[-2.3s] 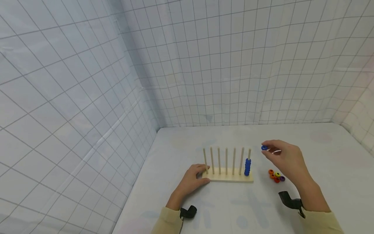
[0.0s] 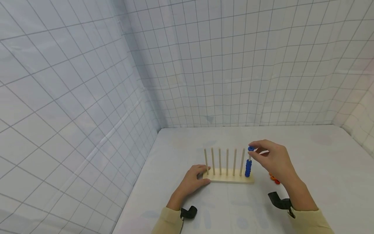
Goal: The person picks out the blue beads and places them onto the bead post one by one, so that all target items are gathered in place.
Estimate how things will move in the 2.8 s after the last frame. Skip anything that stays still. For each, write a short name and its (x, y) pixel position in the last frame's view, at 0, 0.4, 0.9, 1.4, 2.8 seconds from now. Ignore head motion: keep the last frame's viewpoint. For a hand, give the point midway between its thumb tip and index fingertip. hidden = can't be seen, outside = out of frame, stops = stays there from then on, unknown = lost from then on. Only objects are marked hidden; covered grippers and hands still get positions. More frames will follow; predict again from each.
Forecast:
blue bead: (251, 149) (251, 150) (250, 152) (250, 154) (249, 159)
right hand: (244, 150) (244, 151) (243, 153) (243, 154) (243, 158)

